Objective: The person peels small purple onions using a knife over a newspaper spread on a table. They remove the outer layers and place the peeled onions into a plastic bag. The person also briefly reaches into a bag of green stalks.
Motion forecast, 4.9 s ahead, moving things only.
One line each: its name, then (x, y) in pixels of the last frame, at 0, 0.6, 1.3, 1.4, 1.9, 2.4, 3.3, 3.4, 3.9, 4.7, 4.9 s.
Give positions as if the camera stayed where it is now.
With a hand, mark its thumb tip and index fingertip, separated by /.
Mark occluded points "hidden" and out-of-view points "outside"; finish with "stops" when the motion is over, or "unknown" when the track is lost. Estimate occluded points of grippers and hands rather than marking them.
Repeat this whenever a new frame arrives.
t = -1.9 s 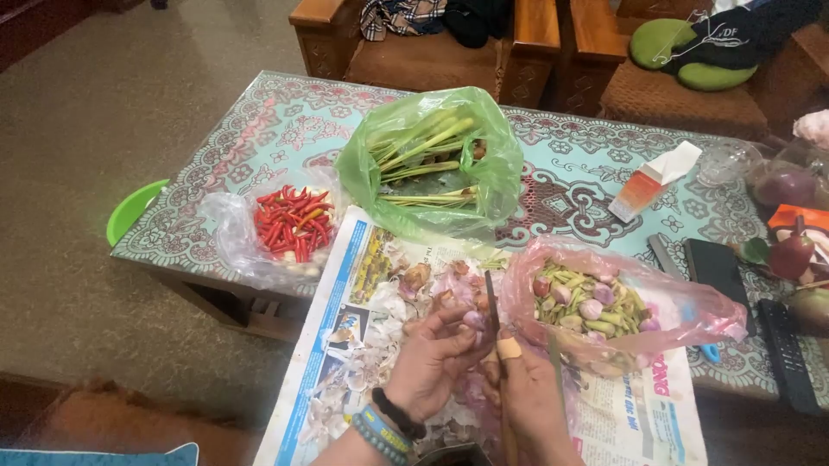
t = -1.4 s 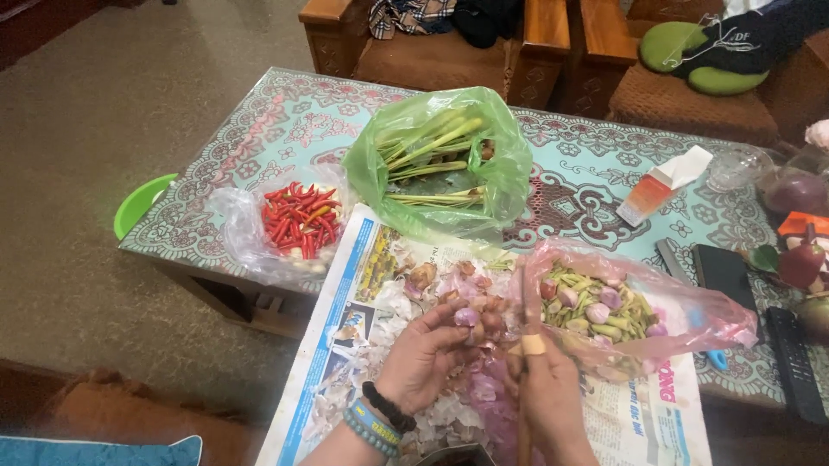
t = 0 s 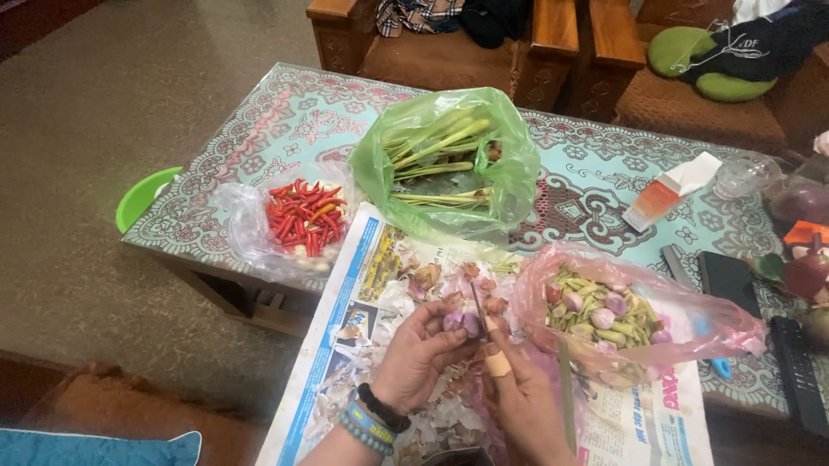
knife with wooden handle: (494, 349) (483, 354) (505, 353) (504, 354) (498, 356) (498, 354) (514, 349) (518, 360) (502, 350) (463, 370) (465, 368)
purple shallot: (461, 322) (457, 324) (473, 326) (472, 326) (467, 323) (469, 322) (473, 334) (474, 345) (449, 333) (447, 338) (453, 343)
left hand: (465, 334)/(454, 311) (467, 333)/(463, 314) (467, 339)/(458, 326) (468, 341)/(458, 328) (471, 337)/(462, 313) (468, 337)/(459, 315) (464, 346)/(465, 319) (478, 357)/(466, 324) (451, 336)/(446, 323) (441, 340)/(440, 325) (451, 347)/(449, 331)
right hand: (492, 355)/(489, 325) (478, 359)/(485, 317) (506, 338)/(493, 358) (504, 342)/(483, 350) (499, 344)/(488, 373) (503, 335)/(492, 357) (509, 365)/(516, 314) (475, 355)/(511, 314) (482, 340)/(475, 328) (455, 375)/(461, 328) (457, 366)/(457, 337)

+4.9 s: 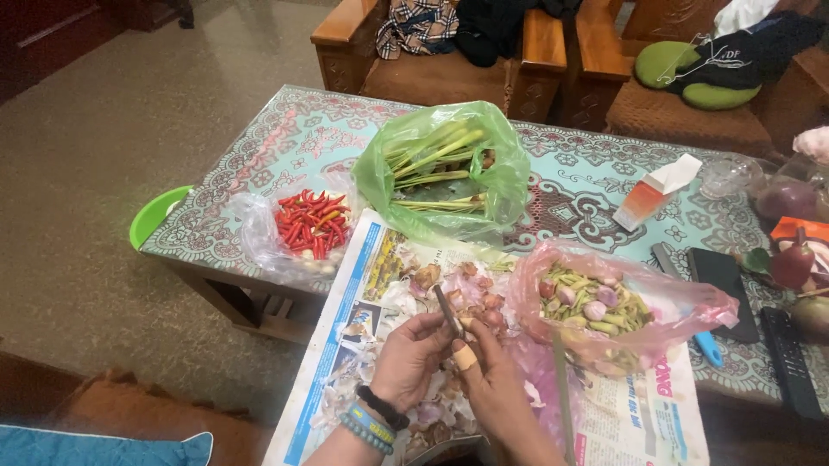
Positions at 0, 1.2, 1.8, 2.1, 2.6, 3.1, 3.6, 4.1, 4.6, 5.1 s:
knife with wooden handle: (464, 349) (495, 354) (598, 332) (593, 321) (480, 376) (458, 364) (464, 356) (472, 361) (475, 360) (496, 353)
purple shallot: (452, 329) (463, 344) hidden hidden hidden hidden hidden hidden hidden hidden
small pale shallot: hidden hidden hidden hidden (414, 343) (428, 331) (438, 333) (439, 334) (408, 298) (461, 342)
left hand: (450, 331)/(449, 318) (463, 339)/(456, 340) (430, 403)/(449, 393) (431, 405)/(427, 405) (427, 358)/(422, 336) (437, 344)/(433, 322) (446, 346)/(442, 329) (447, 347)/(440, 327) (409, 305)/(406, 288) (471, 361)/(465, 335)
right hand: (456, 347)/(456, 323) (462, 344)/(483, 302) (589, 291)/(602, 273) (581, 307)/(594, 291) (460, 358)/(457, 320) (449, 364)/(446, 326) (448, 351)/(443, 336) (466, 339)/(460, 348) (460, 336)/(444, 334) (469, 339)/(481, 313)

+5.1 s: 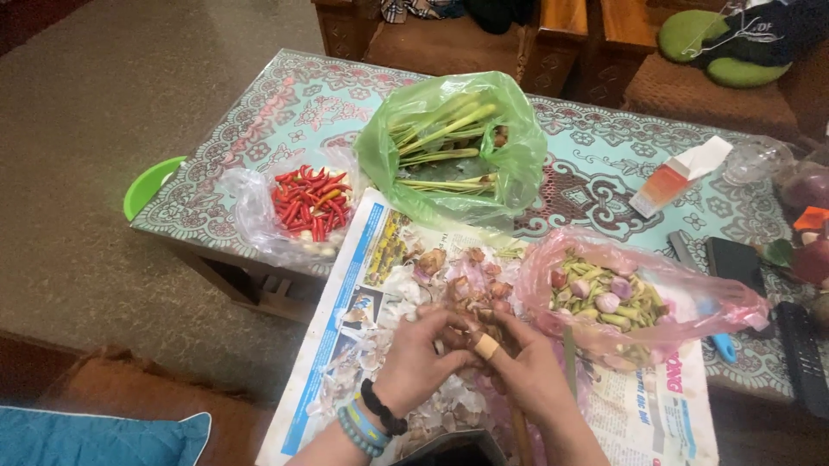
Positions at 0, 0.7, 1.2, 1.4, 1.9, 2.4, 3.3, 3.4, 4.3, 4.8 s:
knife with wooden handle: (504, 352) (615, 305) (545, 323) (490, 331) (473, 346) (475, 342) (491, 330) (493, 331) (515, 321) (488, 335)
pinkish shallot: hidden hidden (430, 298) (438, 292) (445, 295) (448, 311) (473, 318) (472, 310) (457, 315) (451, 311)
left hand: (477, 360)/(472, 332) (426, 304)/(434, 329) (440, 313)/(438, 290) (451, 313)/(436, 280) (449, 315)/(452, 285) (462, 331)/(460, 302) (484, 319)/(486, 296) (483, 320)/(482, 297) (447, 321)/(457, 293) (441, 306)/(455, 291)
right hand: (475, 337)/(488, 308) (587, 296)/(597, 283) (537, 308)/(516, 292) (489, 322)/(474, 307) (463, 344)/(466, 299) (472, 344)/(476, 305) (481, 321)/(471, 314) (487, 322)/(475, 319) (513, 305)/(509, 341) (485, 331)/(483, 293)

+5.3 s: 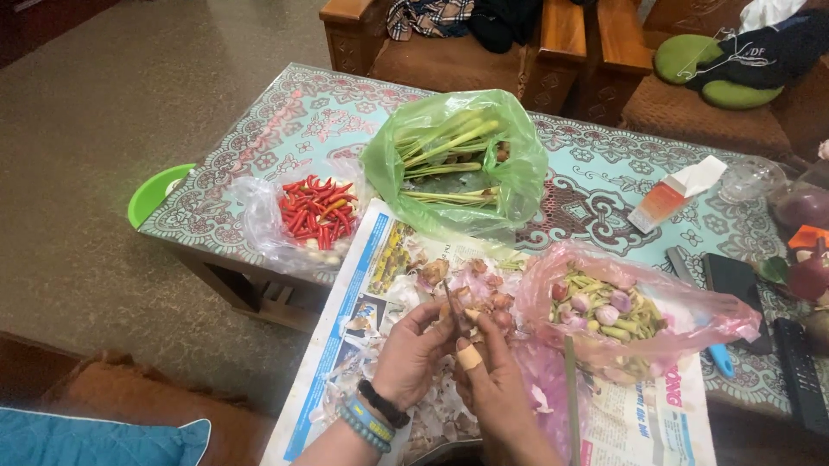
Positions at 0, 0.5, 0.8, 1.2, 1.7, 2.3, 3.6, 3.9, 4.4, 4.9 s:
knife with wooden handle: (466, 349) (487, 349) (494, 355) (501, 347) (502, 355) (532, 345) (485, 347) (517, 343) (487, 355) (514, 354)
pinkish shallot: (449, 316) (454, 328) (450, 324) (458, 346) (460, 354) (461, 353) (464, 334) (474, 339) (464, 330) (453, 315)
left hand: (453, 320)/(456, 305) (452, 323)/(470, 323) (453, 336)/(462, 311) (468, 364)/(462, 335) (474, 371)/(472, 358) (464, 362)/(467, 345) (470, 352)/(465, 322) (467, 356)/(476, 323) (467, 349)/(461, 317) (444, 320)/(449, 299)
right hand: (461, 344)/(464, 311) (481, 333)/(476, 333) (484, 340)/(485, 303) (460, 351)/(469, 319) (472, 359)/(467, 353) (506, 350)/(501, 350) (480, 339)/(476, 329) (517, 325)/(504, 325) (485, 355)/(477, 320) (514, 339)/(506, 363)

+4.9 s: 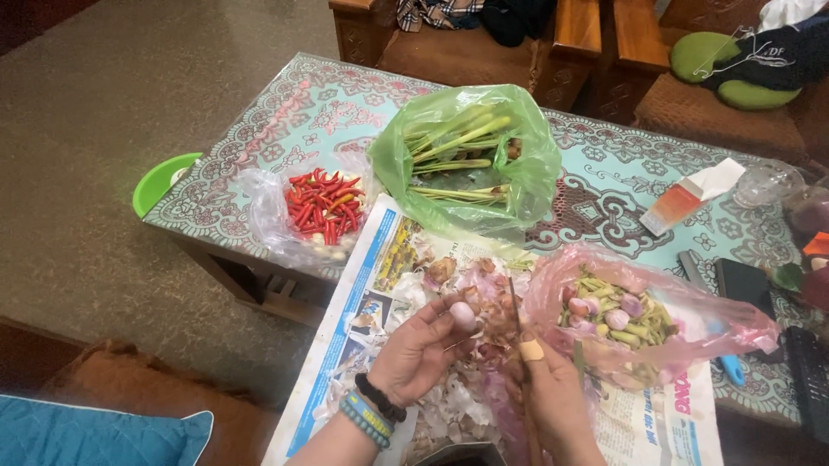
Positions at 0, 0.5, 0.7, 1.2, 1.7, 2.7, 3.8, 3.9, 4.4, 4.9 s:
knife with wooden handle: (523, 356) (531, 347) (515, 355) (569, 336) (647, 301) (521, 333) (500, 349) (502, 353) (494, 330) (516, 335)
pinkish shallot: (462, 315) (477, 331) (492, 357) hidden hidden hidden hidden hidden hidden hidden
brown-skinned shallot: (440, 269) (440, 269) (440, 269) (440, 269) (450, 265) (489, 336) (465, 322) (467, 323) (465, 321) (459, 306)
left hand: (453, 320)/(459, 298) (476, 336)/(472, 321) (499, 354)/(492, 349) (466, 319)/(469, 305) (436, 278)/(462, 257) (493, 354)/(501, 329) (471, 343)/(465, 312) (469, 341)/(465, 313) (462, 334)/(474, 307) (459, 322)/(462, 298)
right hand: (523, 341)/(514, 365) (499, 355)/(515, 317) (489, 372)/(503, 324) (543, 354)/(550, 304) (625, 289)/(670, 253) (495, 326)/(503, 302) (496, 333)/(497, 376) (504, 336)/(507, 374) (487, 326)/(478, 304) (504, 327)/(501, 307)

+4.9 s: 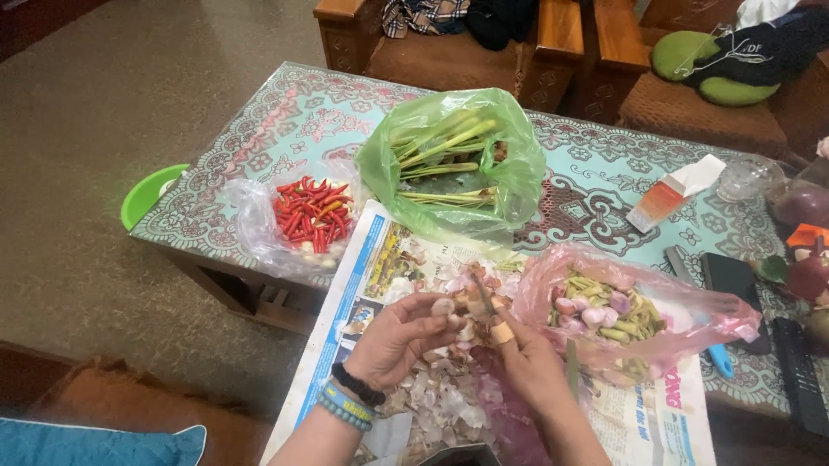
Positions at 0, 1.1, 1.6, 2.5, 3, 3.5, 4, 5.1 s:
knife with wooden handle: (501, 334) (506, 351) (464, 364) (461, 358) (492, 353) (482, 357) (490, 352) (480, 356)
brown-skinned shallot: (444, 308) (442, 317) (435, 322) (436, 327) (462, 347) (445, 320) (447, 335) (449, 319)
left hand: (444, 324)/(447, 300) (451, 335)/(437, 311) (444, 328)/(438, 316) (441, 340)/(438, 326) (479, 363)/(468, 338) (438, 328)/(444, 305) (456, 340)/(453, 324) (447, 325)/(461, 304)
right hand: (489, 327)/(487, 307) (495, 329)/(487, 308) (462, 353)/(456, 315) (454, 350)/(448, 321) (490, 323)/(477, 351) (478, 335)/(469, 355) (471, 340)/(459, 345) (473, 345)/(470, 309)

